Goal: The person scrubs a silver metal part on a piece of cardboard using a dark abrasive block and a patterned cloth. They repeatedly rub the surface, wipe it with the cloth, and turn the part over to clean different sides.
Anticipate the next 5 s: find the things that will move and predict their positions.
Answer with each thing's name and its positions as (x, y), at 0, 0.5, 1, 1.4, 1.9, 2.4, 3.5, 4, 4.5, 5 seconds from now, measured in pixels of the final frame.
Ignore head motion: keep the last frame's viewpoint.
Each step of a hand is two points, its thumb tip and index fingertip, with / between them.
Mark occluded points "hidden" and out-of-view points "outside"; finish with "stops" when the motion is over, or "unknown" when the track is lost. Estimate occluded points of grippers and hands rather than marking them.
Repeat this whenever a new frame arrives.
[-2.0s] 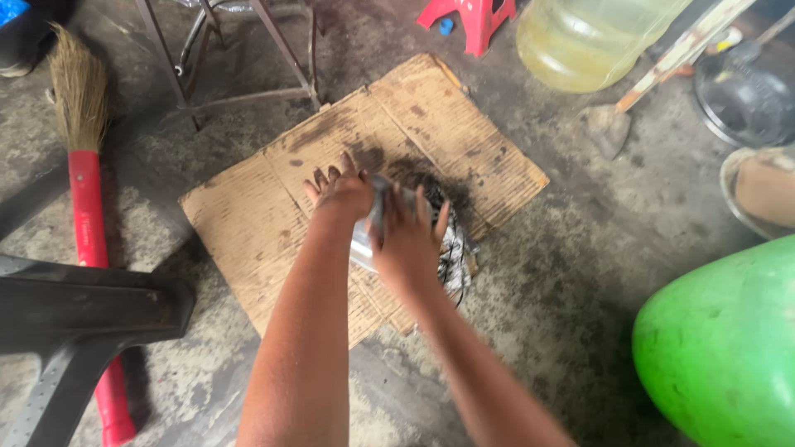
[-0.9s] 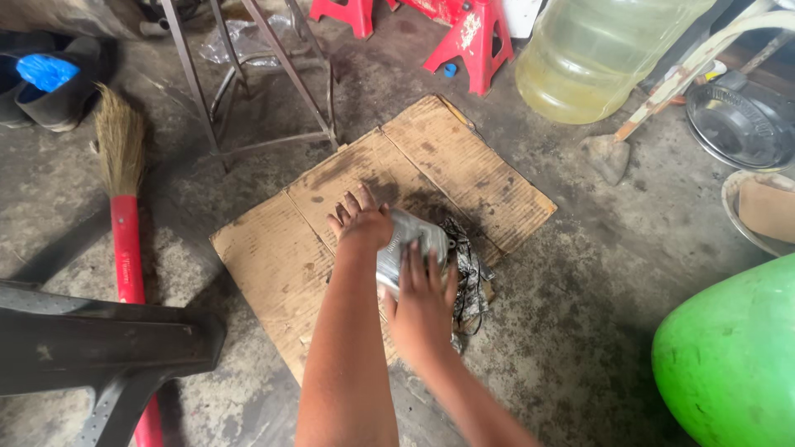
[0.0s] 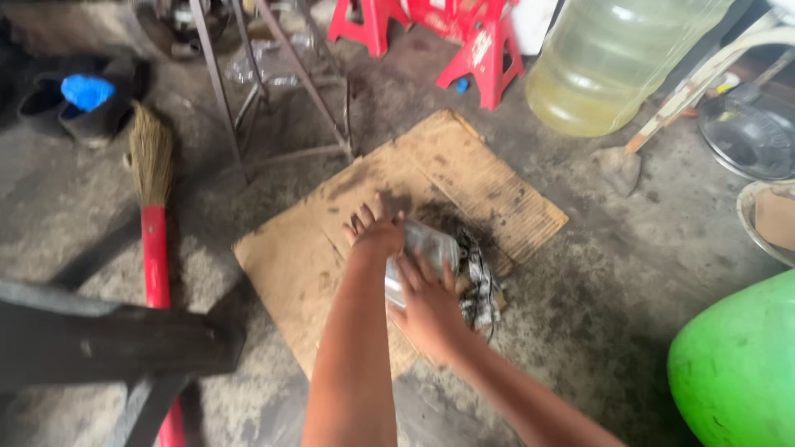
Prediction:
dark abrasive pad: (406, 257) (420, 230) (428, 238) (400, 255) (419, 243) (426, 223) (425, 220) (403, 257) (425, 243) (421, 242)
left hand: (401, 211)/(380, 192) (397, 210)/(376, 191) (399, 206)/(381, 191) (400, 208)/(380, 192) (394, 206)/(376, 190) (398, 206)/(375, 190) (399, 208)/(373, 189) (397, 199)/(374, 182) stops
right hand: (391, 289)/(403, 243) (392, 290)/(397, 245) (403, 291)/(406, 245) (398, 309)/(403, 252) (393, 295)/(404, 240) (398, 285)/(403, 242) (405, 269)/(407, 232) (400, 291)/(408, 248) (401, 281)/(414, 243) (406, 281)/(411, 260)

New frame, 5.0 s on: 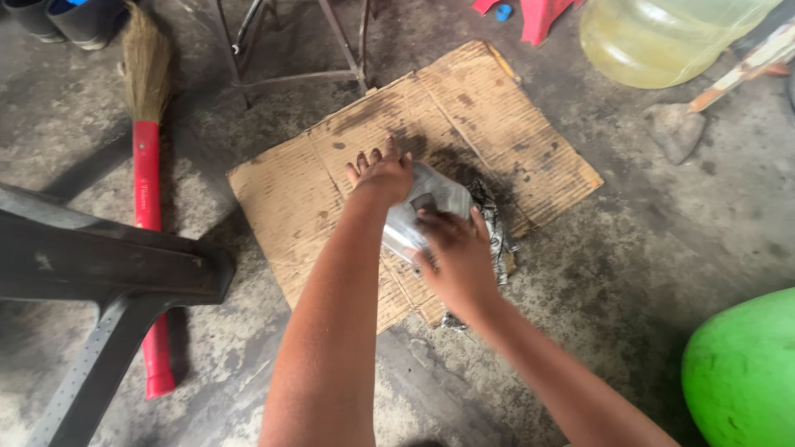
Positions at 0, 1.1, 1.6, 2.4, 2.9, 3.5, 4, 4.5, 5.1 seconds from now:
dark abrasive pad: (426, 209) (438, 206) (434, 193) (429, 188) (416, 222) (411, 222) (438, 204) (456, 201) (472, 189)
right hand: (405, 249)/(413, 227) (440, 219)/(454, 201) (435, 201)/(433, 197) (431, 204)/(416, 199) (440, 225)/(428, 220) (429, 219)/(424, 218) (445, 216)/(435, 217) (452, 210)/(443, 205) (475, 191)/(474, 182)

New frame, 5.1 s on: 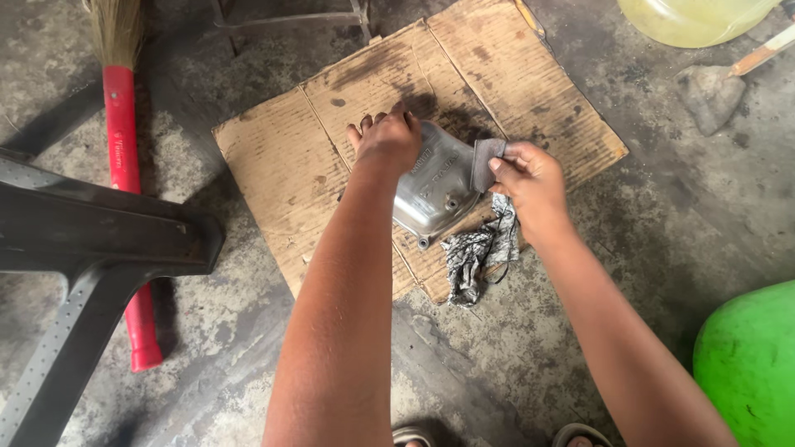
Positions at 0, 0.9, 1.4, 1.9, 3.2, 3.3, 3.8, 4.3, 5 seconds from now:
silver metal engine cover: (435, 180) (437, 181) (430, 182) (430, 181) (435, 198) (434, 198) (438, 197) stops
dark abrasive pad: (488, 164) (475, 172) (442, 194) (454, 190) (462, 229) (464, 225) (458, 218) (443, 209) (454, 209)
left hand: (409, 117)/(398, 104) (409, 116)/(401, 110) (410, 117)/(403, 110) (409, 118)/(403, 116) (413, 139)/(386, 122) (412, 138)/(388, 122) (413, 137)/(397, 121) stops
right hand: (491, 166)/(491, 156) (471, 191)/(453, 180) (459, 188)/(446, 188) (477, 208)/(463, 189) (454, 246)/(454, 223) (456, 241)/(465, 211) (437, 248)/(458, 215) (413, 235)/(444, 195) (458, 235)/(446, 211)

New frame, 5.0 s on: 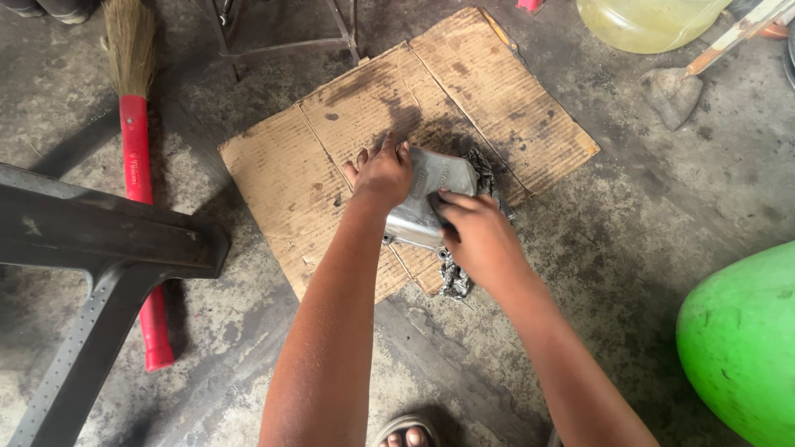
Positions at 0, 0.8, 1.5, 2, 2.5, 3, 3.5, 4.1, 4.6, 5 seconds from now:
silver metal engine cover: (430, 196) (423, 190) (408, 187) (407, 186) (399, 190) (402, 189) (402, 188) (405, 197) (414, 210) (418, 220)
dark abrasive pad: (441, 206) (461, 206) (428, 162) (427, 163) (411, 194) (410, 179) (411, 164) (434, 168) (461, 224) (470, 213)
left hand: (402, 144)/(387, 133) (393, 164)/(384, 154) (365, 170)/(366, 165) (362, 173)/(366, 166) (365, 172)/(363, 171) (367, 172)/(368, 170) (372, 170)/(367, 170) (381, 182)/(373, 180) (373, 192)/(368, 191) (380, 217)/(373, 221)
right hand: (445, 230)/(434, 208) (452, 217)/(466, 213) (425, 173)/(432, 168) (417, 174)/(420, 175) (413, 188)/(418, 187) (411, 179)/(414, 175) (415, 174)/(416, 165) (434, 168)/(443, 168) (472, 218)/(469, 212) (466, 214)/(469, 213)

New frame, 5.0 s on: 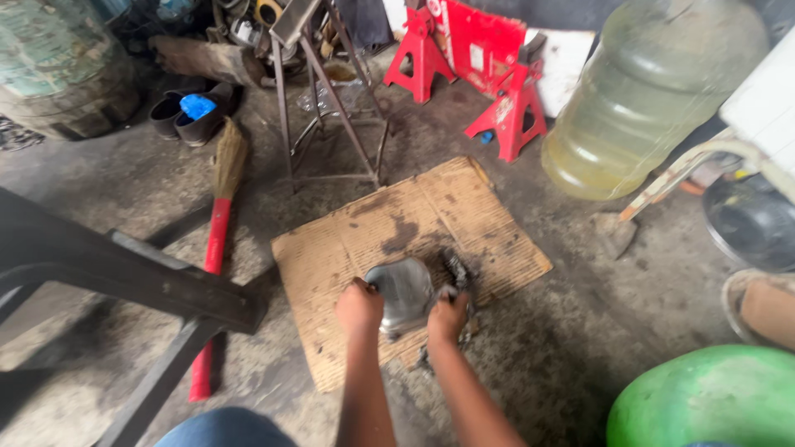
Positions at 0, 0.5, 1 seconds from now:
silver metal engine cover: (401, 296) (393, 295) (373, 272)
dark abrasive pad: (447, 296) (459, 300) (415, 276)
left hand: (372, 289)/(366, 292) (333, 294)/(334, 296) (326, 301)/(320, 298)
right hand: (444, 296)/(447, 295) (459, 293)/(460, 293) (404, 271)/(409, 261)

